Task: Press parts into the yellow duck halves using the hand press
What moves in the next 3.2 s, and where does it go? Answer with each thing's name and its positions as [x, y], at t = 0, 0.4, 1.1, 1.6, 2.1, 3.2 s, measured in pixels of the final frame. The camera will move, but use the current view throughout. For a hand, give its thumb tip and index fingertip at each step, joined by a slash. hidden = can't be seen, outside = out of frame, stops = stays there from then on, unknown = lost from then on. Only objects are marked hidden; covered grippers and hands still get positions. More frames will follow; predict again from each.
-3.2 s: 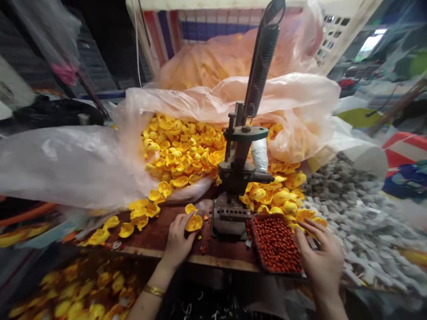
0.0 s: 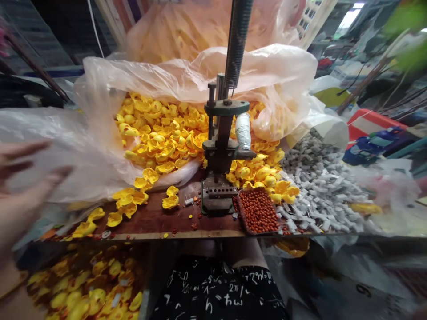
yellow duck half: [171, 199] [171, 199] [194, 199] [200, 199] [196, 198] [203, 196]
small white plastic insert: [189, 201] [189, 201] [201, 208] [205, 208] [202, 206] hidden

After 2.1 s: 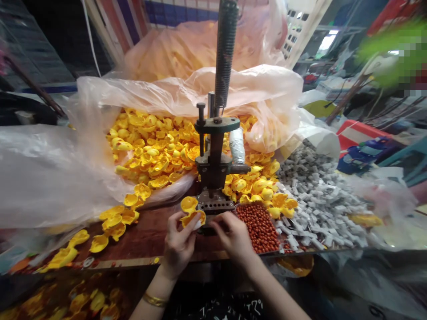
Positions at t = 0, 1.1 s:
left hand: [190, 227]/[199, 214] [199, 216]/[199, 211]
right hand: [216, 220]/[216, 224] [211, 219]/[209, 218]

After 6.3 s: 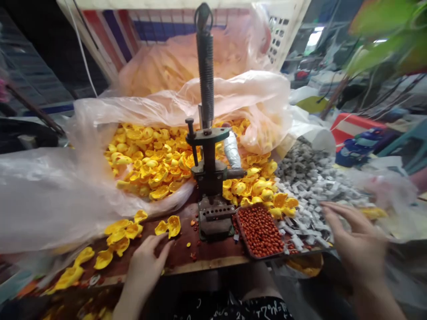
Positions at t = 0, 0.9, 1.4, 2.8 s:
yellow duck half: [169, 228] [193, 225] [208, 225] [202, 222]
small white plastic insert: hidden [221, 226] [214, 236] [201, 225]
left hand: [170, 236]/[168, 233] [194, 233]/[188, 217] [203, 240]/[205, 229] [201, 226]/[204, 221]
right hand: [324, 209]/[324, 205] [221, 228]/[222, 230] [209, 234]/[214, 250] [208, 230]/[208, 227]

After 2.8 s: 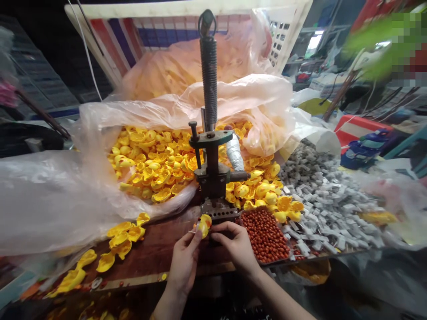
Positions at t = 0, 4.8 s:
left hand: [203, 229]/[207, 224] outside
right hand: [211, 234]/[211, 231] outside

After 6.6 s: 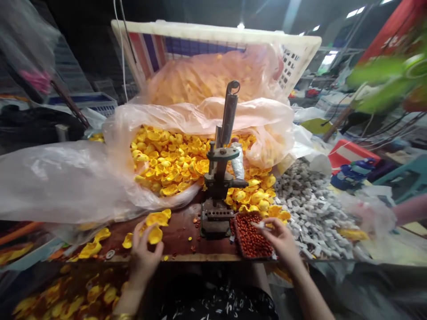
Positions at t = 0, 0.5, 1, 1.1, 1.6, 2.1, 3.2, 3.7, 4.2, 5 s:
yellow duck half: [153, 235] [206, 258] [205, 251] [207, 248] [197, 233] [205, 227] [212, 203] [209, 199] hidden hidden
yellow duck half: [131, 238] [131, 238] [131, 238] [131, 238] [131, 238] [131, 238] [131, 238] [131, 238] [147, 228] [201, 245]
tape-wrapped press lever: [238, 162] [238, 162] [238, 162] [238, 162] [238, 162] [238, 162] [238, 162] [245, 152] [238, 163] [238, 163]
left hand: [160, 237]/[159, 222] [195, 268]/[201, 259] [195, 250]/[197, 241] [200, 243]/[204, 235] [201, 243]/[199, 235] [204, 233]/[205, 228] [214, 209]/[216, 207] [216, 207]/[217, 208] [143, 225]/[146, 218] [209, 226]/[209, 235]
right hand: [260, 225]/[261, 223] [220, 265]/[213, 265] [211, 267]/[205, 258] [213, 265]/[206, 257] [246, 224]/[241, 229] [227, 231]/[226, 230] [246, 172]/[243, 179] [253, 136]/[244, 142] [275, 187]/[283, 189] [217, 243]/[210, 244]

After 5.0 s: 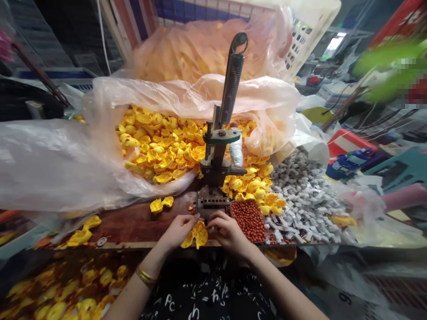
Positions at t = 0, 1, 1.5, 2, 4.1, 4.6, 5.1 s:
yellow duck half: [195, 235] [207, 221] [198, 209] [201, 210] hidden hidden hidden
yellow duck half: [161, 204] [161, 204] [161, 204] [161, 204] hidden [191, 213] [196, 214]
left hand: [204, 215]/[203, 224] [209, 230]/[209, 216] [198, 213]/[197, 211] [199, 212]/[201, 212] unknown
right hand: [212, 232]/[204, 232] [215, 229]/[212, 216] [227, 216]/[226, 217] [211, 218]/[209, 220] [273, 177]/[276, 179] [219, 207]/[222, 208] [201, 227]/[202, 225]

